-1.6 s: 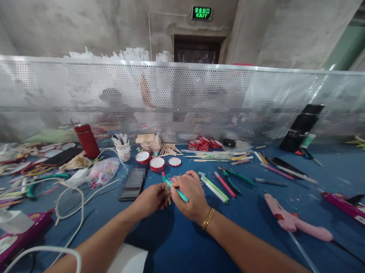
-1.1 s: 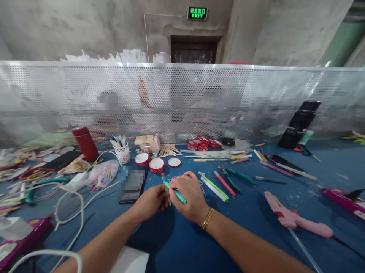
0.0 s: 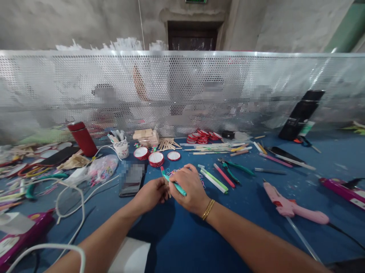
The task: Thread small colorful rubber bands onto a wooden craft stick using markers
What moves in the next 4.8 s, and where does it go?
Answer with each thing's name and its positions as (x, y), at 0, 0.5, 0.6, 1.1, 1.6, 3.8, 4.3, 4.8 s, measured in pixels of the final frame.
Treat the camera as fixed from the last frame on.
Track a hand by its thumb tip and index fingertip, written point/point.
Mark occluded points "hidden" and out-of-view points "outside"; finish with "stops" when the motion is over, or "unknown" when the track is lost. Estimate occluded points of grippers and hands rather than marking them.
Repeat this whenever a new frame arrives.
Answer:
teal marker: (175, 184) (178, 184) (178, 185) (175, 186) (176, 185) hidden (177, 171) (176, 183)

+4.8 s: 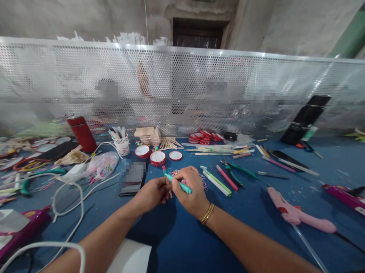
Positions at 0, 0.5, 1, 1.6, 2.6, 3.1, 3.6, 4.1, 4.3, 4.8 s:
teal marker: (179, 184) (182, 183) (184, 181) (186, 181) (229, 169) (220, 171) (225, 182) stops
right hand: (176, 179)/(177, 184) (176, 179)/(178, 184) (177, 178)/(179, 183) (177, 178)/(179, 183) (226, 169)/(223, 166) (218, 170)/(216, 169) (205, 160)/(198, 161) (215, 162)/(209, 166) (217, 163)/(212, 165) (216, 176)/(216, 174)

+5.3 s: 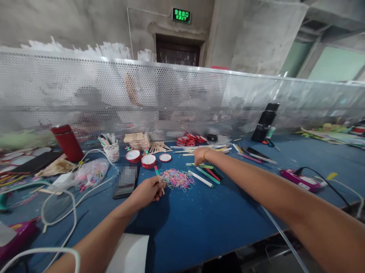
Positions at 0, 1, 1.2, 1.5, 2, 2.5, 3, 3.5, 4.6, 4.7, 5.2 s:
light green marker: (204, 166) (176, 177) (176, 179) (173, 180) stops
right hand: (198, 166)/(199, 161) (167, 174)/(169, 171) (171, 175)/(166, 174) (170, 179)/(169, 181) stops

